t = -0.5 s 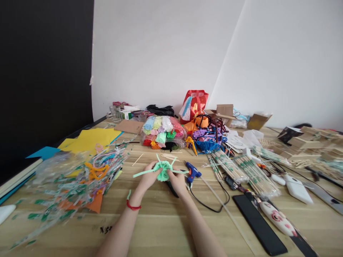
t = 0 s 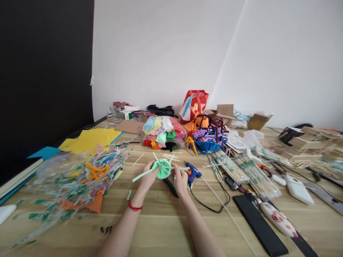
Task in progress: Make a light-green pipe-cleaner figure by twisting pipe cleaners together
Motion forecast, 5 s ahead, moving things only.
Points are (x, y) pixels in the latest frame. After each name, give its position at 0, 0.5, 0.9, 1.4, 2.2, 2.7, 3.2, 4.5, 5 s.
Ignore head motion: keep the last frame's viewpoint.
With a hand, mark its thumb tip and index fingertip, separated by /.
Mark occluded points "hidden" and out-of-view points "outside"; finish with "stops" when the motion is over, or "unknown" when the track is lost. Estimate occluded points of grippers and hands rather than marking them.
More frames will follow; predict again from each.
left hand: (161, 166)/(160, 162) (162, 167)/(161, 163) (160, 161)/(166, 163) (163, 168)/(167, 164) (164, 168)/(163, 164) (165, 168)/(162, 164) (165, 168)/(164, 166) (163, 166)/(161, 166) (164, 166)/(162, 165)
right hand: (175, 165)/(169, 165) (174, 166)/(173, 170) (173, 166)/(175, 168) (174, 166)/(176, 168) (171, 170)/(174, 171) (171, 170)/(174, 169) (171, 169)/(171, 167) stops

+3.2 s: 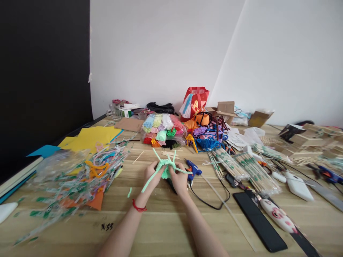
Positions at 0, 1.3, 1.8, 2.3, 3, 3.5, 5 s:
light-green pipe-cleaner figure: (166, 168) (164, 166) (164, 166) (165, 168) (167, 168) (169, 168) (176, 167)
right hand: (170, 167)/(170, 166) (175, 166)/(173, 162) (173, 166)/(172, 163) (173, 166)/(173, 166) (171, 168)/(169, 166) (173, 167)/(170, 166) (175, 165)/(179, 161)

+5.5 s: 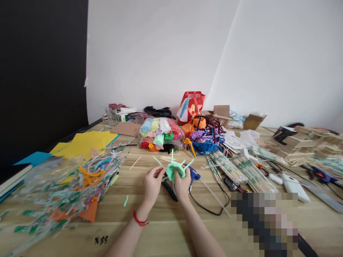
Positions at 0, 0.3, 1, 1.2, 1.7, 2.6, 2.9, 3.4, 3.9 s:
light-green pipe-cleaner figure: (175, 171) (174, 171) (170, 172) (168, 172) stops
left hand: (165, 170)/(163, 169) (167, 173)/(166, 169) (166, 174)/(166, 170) (164, 173)/(165, 171) (161, 171)/(160, 165) (161, 173)/(161, 171) (161, 173)/(162, 172) (162, 169)/(161, 165) (161, 173)/(162, 176)
right hand: (176, 169)/(179, 167) (175, 169)/(178, 167) (171, 173)/(173, 168) (170, 172)/(172, 165) (171, 171)/(169, 170) (171, 175)/(170, 175) (171, 175)/(171, 176) (172, 172)/(169, 171) (171, 172)/(169, 170)

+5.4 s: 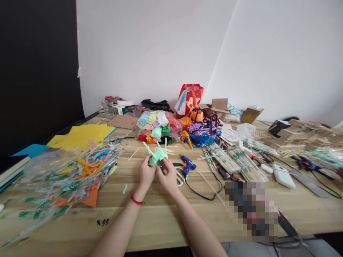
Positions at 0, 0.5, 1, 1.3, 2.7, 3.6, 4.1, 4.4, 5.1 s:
light-green pipe-cleaner figure: (159, 155) (170, 153) (170, 156) (166, 158) (154, 161) (163, 161) (160, 158) (155, 158) (161, 162)
left hand: (156, 161)/(154, 155) (162, 169)/(161, 151) (145, 157)/(148, 154) (154, 156)/(161, 162) (149, 157)/(150, 155) (165, 171)/(158, 149) (158, 162)/(158, 150) (155, 158)/(154, 156) (162, 163)/(161, 163)
right hand: (158, 167)/(159, 159) (173, 157)/(172, 153) (177, 156)/(175, 155) (173, 157)/(172, 155) (160, 171)/(162, 154) (166, 161)/(167, 155) (169, 157)/(163, 170) (162, 163)/(161, 166) (164, 164)/(165, 170)

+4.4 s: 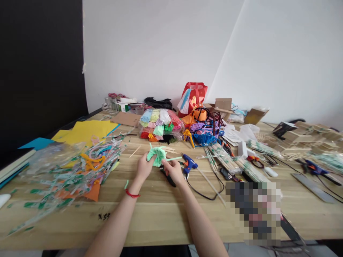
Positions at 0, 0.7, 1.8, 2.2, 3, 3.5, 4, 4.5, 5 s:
light-green pipe-cleaner figure: (156, 156) (163, 160) (166, 158) (160, 156) (163, 162) (161, 156) stops
left hand: (156, 156)/(156, 154) (163, 161)/(162, 161) (164, 163)/(163, 151) (158, 159)/(157, 151) (163, 168)/(165, 159) (159, 161)/(158, 152) (155, 158)/(158, 149) stops
right hand: (164, 161)/(163, 164) (165, 162)/(167, 168) (166, 161)/(168, 167) (168, 159)/(167, 159) (163, 167)/(161, 167) (169, 159)/(167, 160) (168, 158)/(168, 159) (169, 158)/(168, 158) (168, 159)/(167, 161)

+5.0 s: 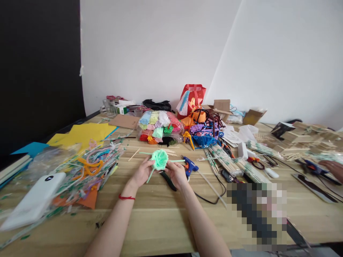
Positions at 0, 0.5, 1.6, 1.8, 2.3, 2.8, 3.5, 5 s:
light-green pipe-cleaner figure: (160, 159) (163, 162) (163, 161) (162, 161) (164, 160) (163, 158) (162, 159) (166, 163)
left hand: (156, 162)/(158, 153) (160, 165)/(161, 153) (161, 165)/(160, 152) (160, 166)/(159, 151) (165, 170)/(159, 149) (166, 169)/(159, 151) (166, 170)/(160, 152) (164, 172)/(162, 154)
right hand: (168, 162)/(167, 164) (169, 162)/(167, 165) (169, 163)/(169, 164) (169, 162)/(168, 164) (177, 158)/(173, 159) (181, 157)/(176, 159) (167, 163)/(166, 167) (174, 159)/(173, 162)

